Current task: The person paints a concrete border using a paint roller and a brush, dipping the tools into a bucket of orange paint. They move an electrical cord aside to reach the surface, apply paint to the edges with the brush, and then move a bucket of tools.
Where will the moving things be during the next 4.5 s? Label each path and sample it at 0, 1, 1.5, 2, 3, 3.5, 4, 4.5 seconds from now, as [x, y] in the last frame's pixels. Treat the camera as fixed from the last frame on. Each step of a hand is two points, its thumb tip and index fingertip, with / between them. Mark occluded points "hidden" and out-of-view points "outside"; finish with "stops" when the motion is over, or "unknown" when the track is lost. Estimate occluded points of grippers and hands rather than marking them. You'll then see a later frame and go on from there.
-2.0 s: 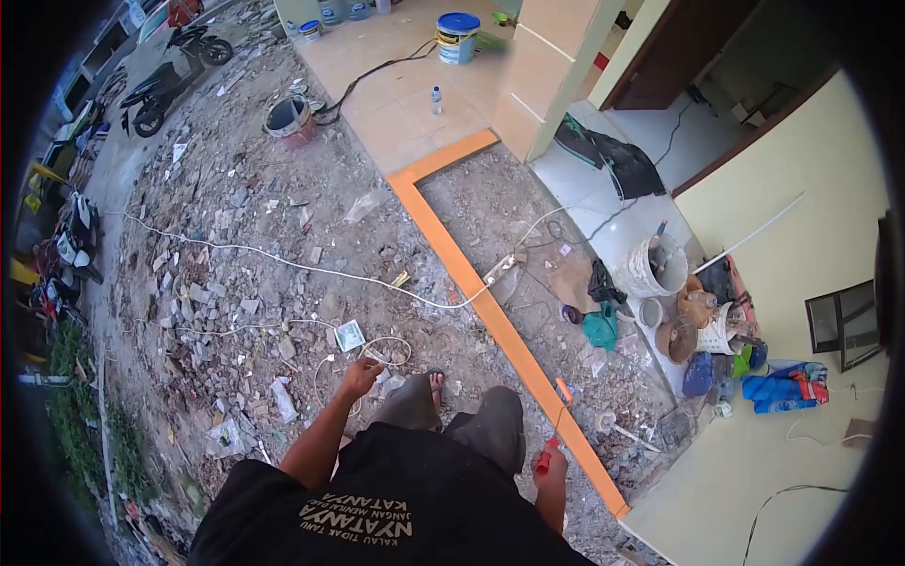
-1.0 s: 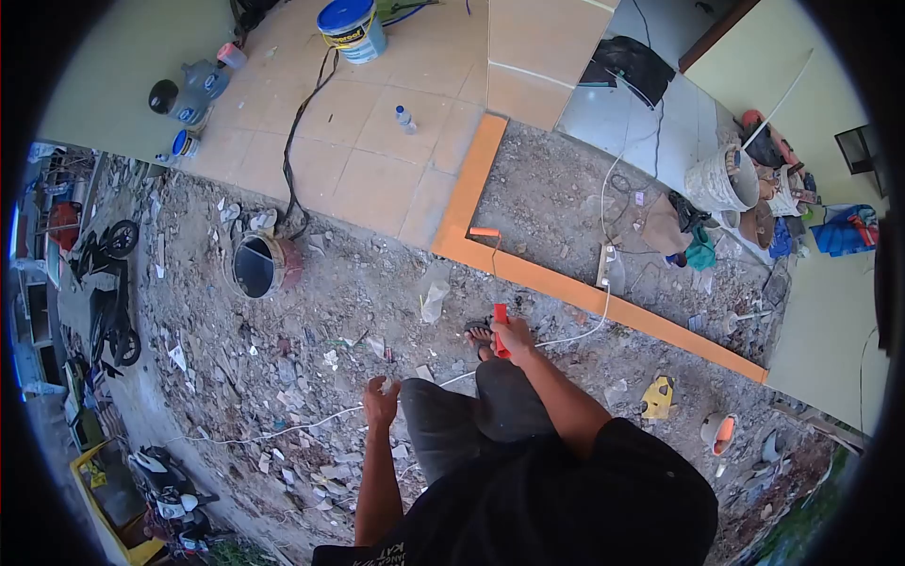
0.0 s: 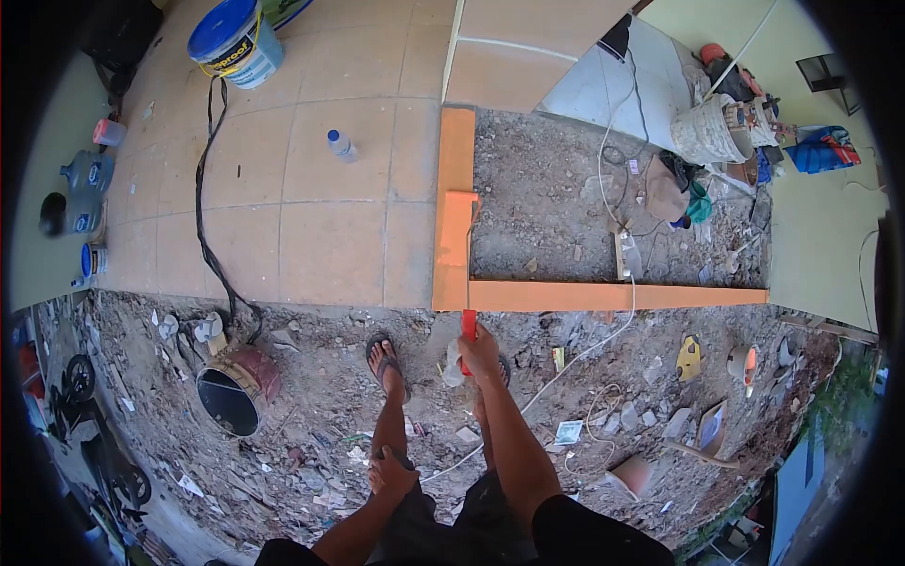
red-handled paint roller: [468, 287] [470, 184] [464, 350] [463, 294] [445, 200] [446, 368] [446, 254] [467, 265]
left hand: [416, 474]/[382, 448] [406, 466]/[371, 441] [405, 464]/[371, 440] [403, 465]/[370, 439] stops
right hand: [461, 338]/[463, 333] [467, 223]/[467, 223] [465, 423]/[472, 411] [461, 351]/[466, 339] [441, 239]/[442, 243] [445, 439]/[459, 421] [438, 302]/[447, 298] [465, 313]/[466, 306]

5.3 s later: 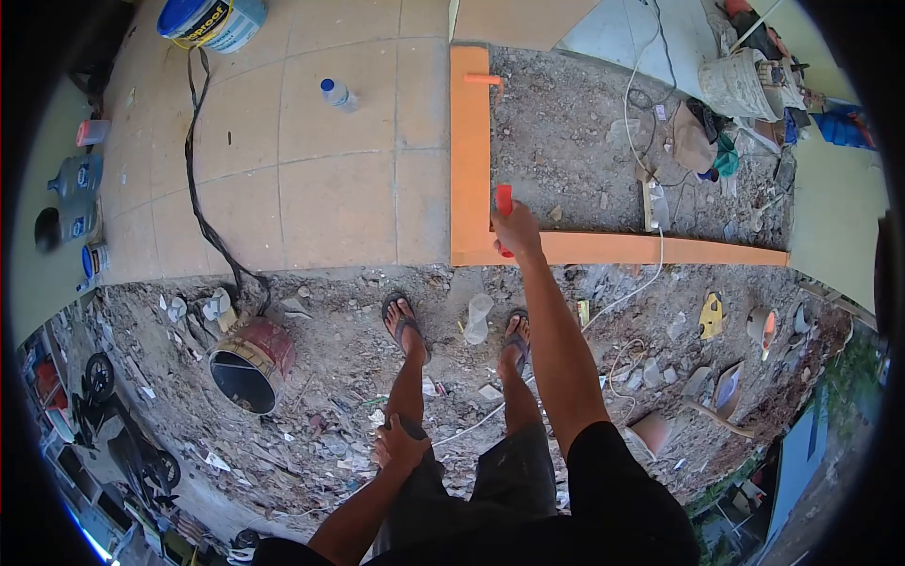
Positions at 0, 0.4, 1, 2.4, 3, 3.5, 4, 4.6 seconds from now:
red-handled paint roller: [499, 170] [493, 333] [470, 331] [484, 305] [480, 386] [425, 326] [574, 285] [430, 296]
left hand: [428, 442]/[391, 415] [427, 444]/[392, 416] [405, 450]/[375, 416] [424, 463]/[392, 432] [405, 450]/[373, 415] [299, 390]/[288, 373] [297, 359]/[291, 343] [288, 353]/[281, 342]
right hand: [498, 214]/[498, 212] [494, 409]/[504, 391] [462, 401]/[474, 387] [478, 363]/[490, 347] [450, 448]/[462, 435] [360, 351]/[368, 353] [539, 281]/[533, 279] [356, 313]/[371, 319]

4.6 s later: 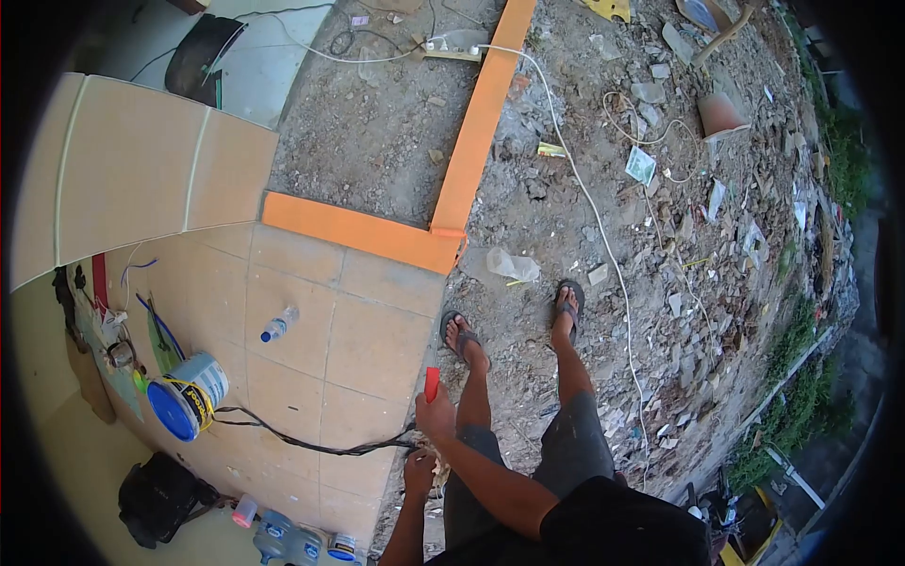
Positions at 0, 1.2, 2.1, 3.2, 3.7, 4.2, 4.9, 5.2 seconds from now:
red-handled paint roller: [440, 325] [505, 110] [592, 85] [529, 42] [523, 36] [514, 56] [499, 92] [503, 106]
long white electrical cord: [597, 219] [597, 219] [570, 121] [555, 161] [561, 174] [557, 179] [545, 179] [546, 189]
left hand: [432, 455]/[427, 453] [430, 332]/[421, 333] [529, 68]/[526, 68] [467, 101]/[469, 88] [464, 106]/[466, 92] stops
right hand: [422, 394]/[437, 381] [485, 153]/[487, 157] [617, 125]/[613, 124] [518, 62]/[523, 67] [513, 58]/[518, 61] [500, 86]/[512, 87] [491, 127]/[506, 124] [496, 142]/[512, 137]

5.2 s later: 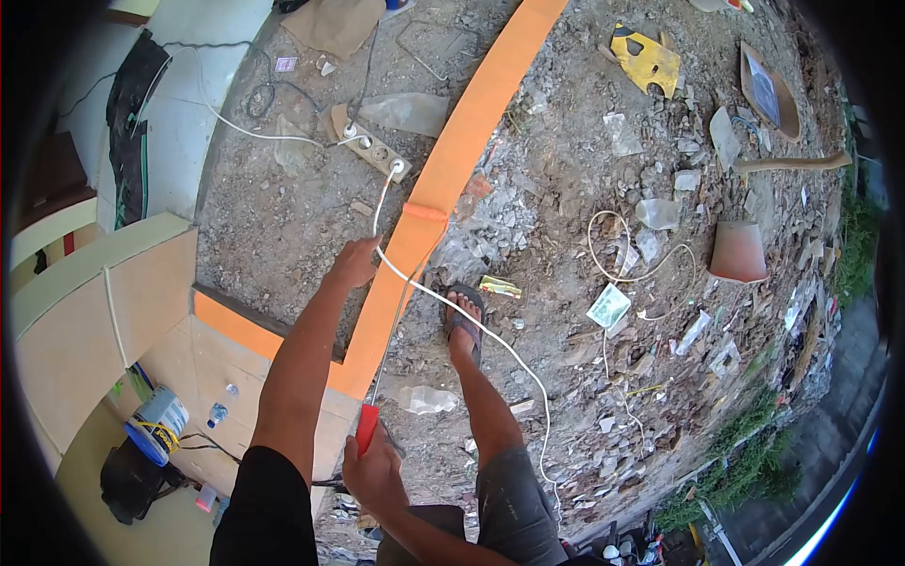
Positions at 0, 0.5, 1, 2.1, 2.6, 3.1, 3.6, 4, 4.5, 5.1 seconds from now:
red-handled paint roller: [392, 340] [519, 62] [469, 168] [569, 19] outside outside outside hidden hidden hidden
long white electrical cord: [481, 327] [469, 182] [616, 155] stops
left hand: [370, 266]/[377, 235] [492, 217]/[486, 188] [433, 311]/[415, 286] [558, 190]/[518, 204] [594, 108]/[557, 124] [674, 4]/[649, 16] unknown
right hand: [355, 437]/[383, 413] [492, 85]/[495, 93] [421, 238]/[448, 238] [569, 10]/[585, 34] outside outside unknown

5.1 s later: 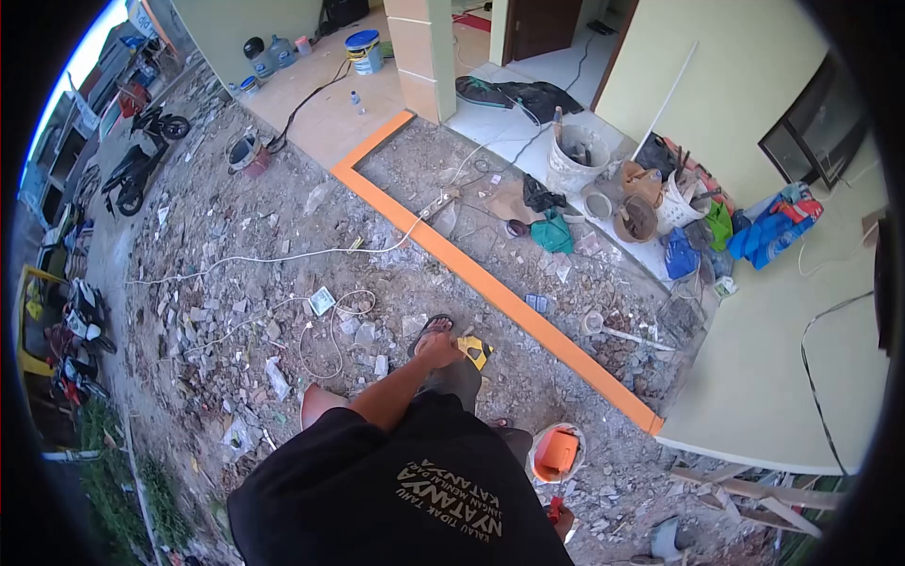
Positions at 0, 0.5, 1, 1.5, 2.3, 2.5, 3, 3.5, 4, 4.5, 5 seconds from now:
red-handled paint roller: [556, 504] [550, 500] [521, 495] [512, 490] [533, 507] stops
paintbrush with orange bristles: hidden hidden hidden hidden hidden hidden [591, 454] [579, 448] [583, 456] [576, 457] [572, 466]
left hand: [457, 354]/[454, 344] [459, 385]/[448, 381] [544, 418]/[543, 410] [578, 435]/[589, 423] [580, 451]/[575, 450] [580, 446]/[575, 446] [579, 455]/[574, 455] [579, 452]/[574, 452] [578, 441]/[574, 440] [536, 414]/[533, 404] [493, 358]/[486, 349]
right hand: [560, 501]/[555, 505] [558, 519]/[562, 516] [514, 519]/[524, 516] [501, 528]/[517, 520] [573, 468]/[578, 466] [563, 464]/[572, 463] [562, 458]/[559, 459] [568, 440]/[565, 443] [563, 459]/[566, 458] [564, 463]/[567, 464] [561, 474]/[554, 473]

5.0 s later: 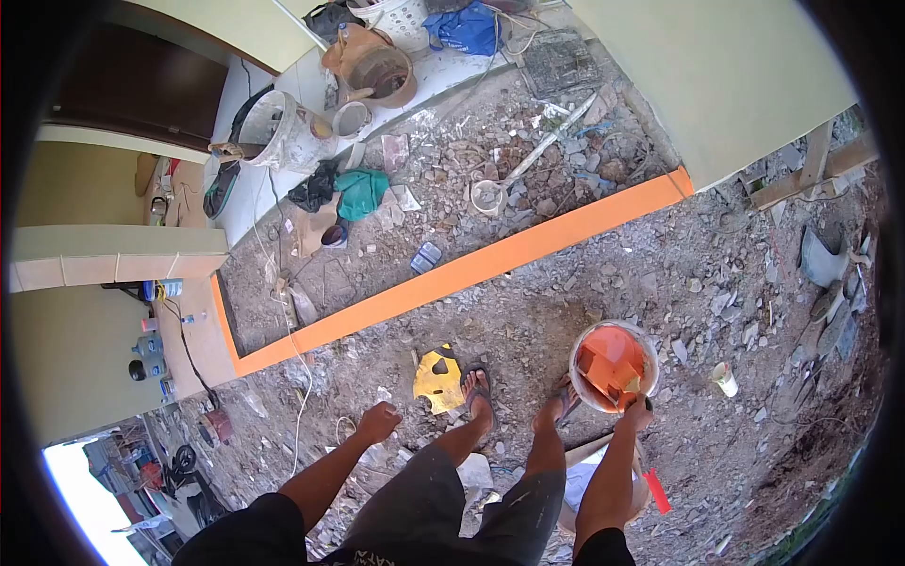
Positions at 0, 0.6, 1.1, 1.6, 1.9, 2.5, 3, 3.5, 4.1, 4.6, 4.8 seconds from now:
paintbrush with orange bristles: [635, 392] [631, 370] [640, 368] [624, 355] [642, 361] [634, 369] [630, 380] [630, 359] [640, 279] [585, 48] [567, 41]
dusty dark flat case: [557, 64] [557, 64] [557, 64] [555, 62] [541, 16] outside outside outside stops
long grey cable: hidden [633, 142] [633, 142] [633, 142] [619, 97] [559, 52] [562, 75] [563, 85] [563, 85] [532, 89] [510, 98]
left hand: [401, 418]/[393, 411] [416, 248]/[407, 243] [483, 89]/[474, 93] [543, 64]/[531, 80] [529, 12]/[519, 27] outside outside [451, 98]/[455, 85] [515, 63]/[526, 52] [525, 50]/[530, 50] [509, 53]/[511, 51]
right hand: [640, 393]/[630, 401] [625, 398]/[620, 395] [617, 416]/[617, 405] [577, 379]/[575, 370] [596, 377]/[593, 367] [616, 429]/[613, 418] [595, 435]/[596, 424] [610, 398]/[606, 392] [634, 333]/[621, 332] [591, 77]/[591, 78] [571, 59]/[570, 60]

